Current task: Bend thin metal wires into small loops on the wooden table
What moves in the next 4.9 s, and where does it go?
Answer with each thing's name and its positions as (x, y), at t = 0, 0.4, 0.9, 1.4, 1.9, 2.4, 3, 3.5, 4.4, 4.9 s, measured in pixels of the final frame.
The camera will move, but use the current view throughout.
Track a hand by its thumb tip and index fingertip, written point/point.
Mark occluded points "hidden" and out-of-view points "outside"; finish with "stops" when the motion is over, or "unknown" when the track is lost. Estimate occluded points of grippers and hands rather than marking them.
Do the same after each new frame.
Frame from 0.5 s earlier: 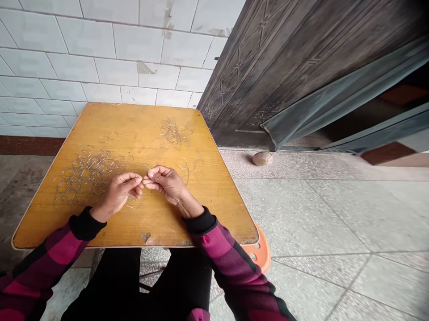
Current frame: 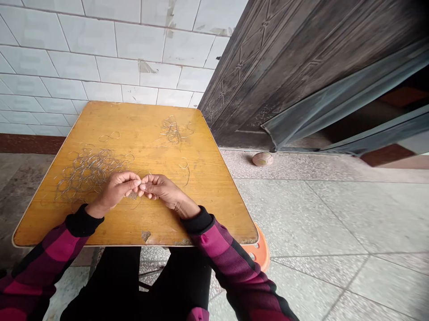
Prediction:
thin metal wire: (141, 187) (142, 192) (133, 187) (129, 184) (143, 211) (148, 184) (144, 193) (141, 188) (150, 183) (148, 186)
left hand: (141, 181)/(138, 188) (139, 183)/(136, 190) (126, 175)/(125, 178) (116, 167)/(115, 170) (142, 190)/(139, 193) (133, 171)/(132, 180) (137, 171)/(135, 182) (138, 171)/(135, 185) (145, 178)/(147, 183) (140, 175)/(141, 180)
right hand: (139, 186)/(140, 189) (140, 192)/(139, 197) (140, 199)/(141, 204) (145, 212)/(143, 212) (139, 197)/(137, 196) (147, 181)/(149, 184) (145, 180)/(141, 180) (144, 182)/(142, 181) (154, 172)/(156, 176) (152, 176)/(152, 179)

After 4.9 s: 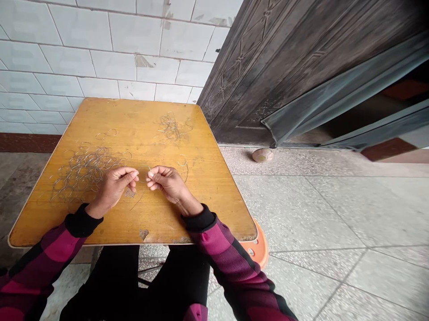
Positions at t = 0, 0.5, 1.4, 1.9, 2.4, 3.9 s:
thin metal wire: (145, 184) (145, 182) (148, 174) (204, 169) (203, 165) (197, 165)
left hand: (137, 174)/(138, 178) (139, 175)/(140, 178) (151, 195)/(150, 196) (149, 193)/(149, 193) (148, 192)/(147, 192) (88, 144)/(89, 150)
right hand: (148, 173)/(149, 176) (149, 171)/(150, 175) (149, 168)/(153, 171) (203, 162)/(203, 162) (206, 155)/(205, 158) (147, 175)/(145, 176)

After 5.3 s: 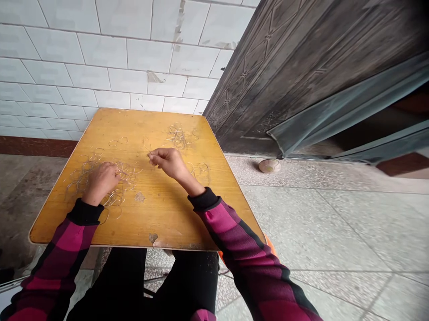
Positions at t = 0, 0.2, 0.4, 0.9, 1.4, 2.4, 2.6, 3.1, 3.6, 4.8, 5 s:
thin metal wire: (147, 151) (153, 166) (163, 189) (151, 184) (150, 185) (149, 188) (149, 186) (149, 183) (150, 182) (158, 174) (162, 170)
left hand: (119, 175)/(120, 177) (130, 172)/(130, 169) (141, 177)/(143, 171) (144, 176)/(146, 176) (143, 181)/(146, 176) (148, 181)/(145, 188) (147, 180)/(145, 185) (146, 177)/(145, 182) (149, 175)/(147, 181) (160, 191)/(161, 196) (160, 195)/(165, 197)
right hand: (149, 156)/(149, 161) (154, 176)/(152, 178) (155, 193)/(151, 195) (153, 192)/(150, 194) (151, 193)/(149, 196) (151, 191)/(150, 193) (150, 189)/(150, 190) (150, 184)/(151, 187) (151, 180)/(153, 184) (164, 175)/(165, 177) (170, 171)/(172, 175)

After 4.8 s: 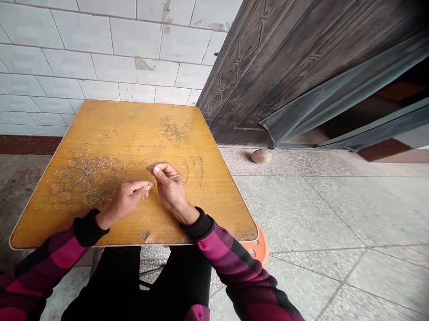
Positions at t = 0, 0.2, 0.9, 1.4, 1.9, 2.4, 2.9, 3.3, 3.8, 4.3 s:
thin metal wire: (147, 169) (151, 164) (176, 161) (147, 194) (142, 186) (140, 185) (142, 188) (142, 185) (147, 174) (152, 173)
left hand: (150, 187)/(152, 192) (151, 191)/(156, 193) (149, 199)/(153, 200) (138, 174)/(137, 181) (139, 176)/(141, 178) (139, 176)/(140, 182) (137, 175)/(139, 180) (138, 175)/(139, 181) (151, 188)/(151, 193) (152, 188)/(153, 192)
right hand: (154, 169)/(155, 172) (160, 165)/(161, 169) (180, 151)/(180, 156) (142, 180)/(143, 184) (138, 182)/(141, 186) (140, 185)/(140, 185) (137, 181)/(141, 185) (141, 179)/(145, 189) (150, 167)/(153, 172) (154, 166)/(155, 169)

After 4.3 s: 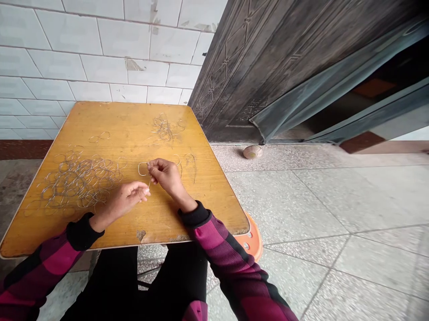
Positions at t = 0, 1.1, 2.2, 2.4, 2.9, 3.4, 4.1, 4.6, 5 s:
thin metal wire: (145, 173) (178, 169) (165, 167) (166, 167) (161, 164) stops
thin metal wire: hidden hidden hidden hidden hidden hidden (80, 221) (68, 194) (141, 172)
left hand: (146, 188)/(147, 192) (136, 180)/(136, 181) (163, 174)/(166, 162) (162, 175)/(166, 161) (167, 163)/(166, 148) (87, 195)/(89, 184) (78, 223)/(82, 225) (68, 193)/(63, 196) (127, 163)/(123, 164)
right hand: (147, 166)/(148, 169) (170, 156)/(167, 159) (154, 206)/(156, 177) (155, 214)/(154, 183) (185, 178)/(181, 166) (164, 180)/(160, 169) (130, 204)/(122, 202) (128, 201)/(122, 198) (156, 165)/(145, 172)

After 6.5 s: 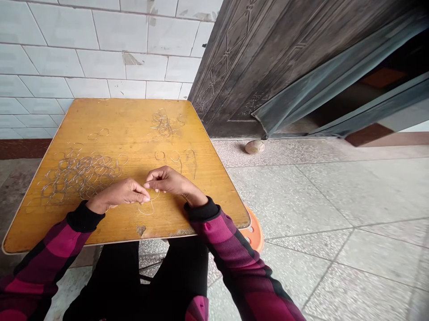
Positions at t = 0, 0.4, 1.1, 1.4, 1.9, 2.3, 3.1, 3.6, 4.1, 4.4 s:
thin metal wire: (149, 204) (152, 206) (151, 188) (135, 172) (126, 179) (122, 170) (145, 166) (145, 165) (145, 177) (147, 167)
left hand: (148, 201)/(150, 203) (152, 203)/(150, 208) (149, 187)/(148, 189) (139, 171)/(138, 174) (126, 163)/(119, 167) (126, 162)/(122, 164) (145, 177)/(147, 183) (147, 178)/(147, 186) (147, 182)/(143, 189) (151, 188)/(146, 194)
right hand: (144, 186)/(148, 188) (144, 191)/(146, 192) (146, 172)/(148, 172) (141, 176)/(142, 178) (136, 197)/(127, 195) (135, 212)/(136, 213) (149, 169)/(148, 168) (148, 168)/(151, 176) (144, 175)/(150, 183) (152, 169)/(159, 177)

